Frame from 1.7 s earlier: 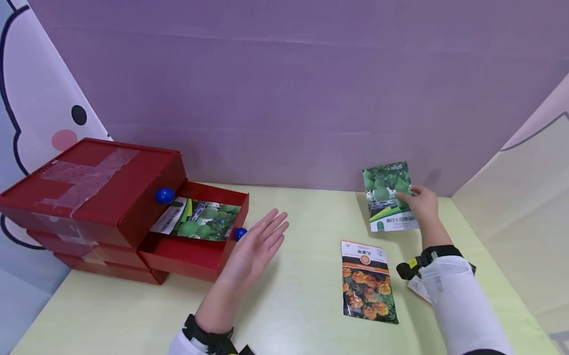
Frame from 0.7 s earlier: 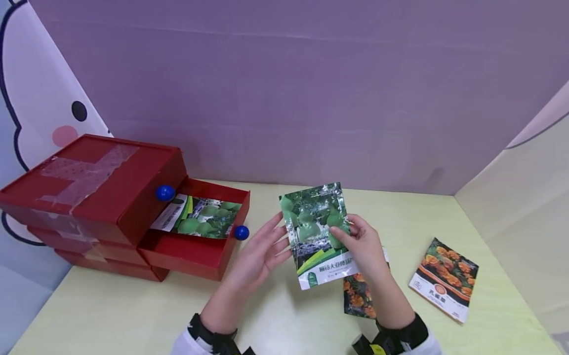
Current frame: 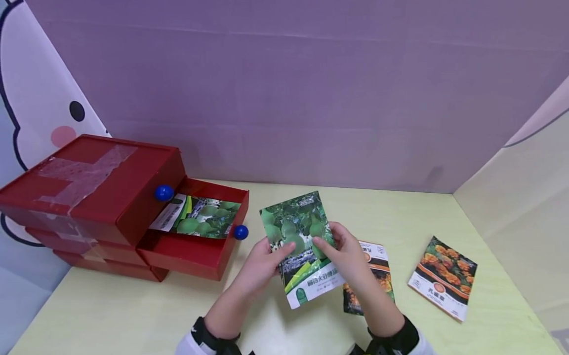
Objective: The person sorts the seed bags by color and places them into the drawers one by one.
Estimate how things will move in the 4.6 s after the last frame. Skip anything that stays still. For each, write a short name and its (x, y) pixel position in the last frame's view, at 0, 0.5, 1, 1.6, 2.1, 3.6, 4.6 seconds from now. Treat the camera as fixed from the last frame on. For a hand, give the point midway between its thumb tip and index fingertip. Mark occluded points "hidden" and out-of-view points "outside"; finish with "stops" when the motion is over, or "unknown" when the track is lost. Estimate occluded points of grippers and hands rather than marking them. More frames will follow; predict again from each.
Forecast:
green gourd seed packet: (302, 248) (303, 252) (297, 244) (238, 213) (214, 207) (197, 218) (197, 218)
red middle drawer with blue knob: (195, 241) (195, 241) (195, 241) (195, 241) (195, 241) (207, 246) (195, 242)
left hand: (292, 232) (293, 233) (282, 227) (223, 209) (199, 209) (178, 215) (124, 137)
right hand: (310, 229) (311, 230) (320, 221) (294, 224) (259, 222) (240, 226) (239, 227)

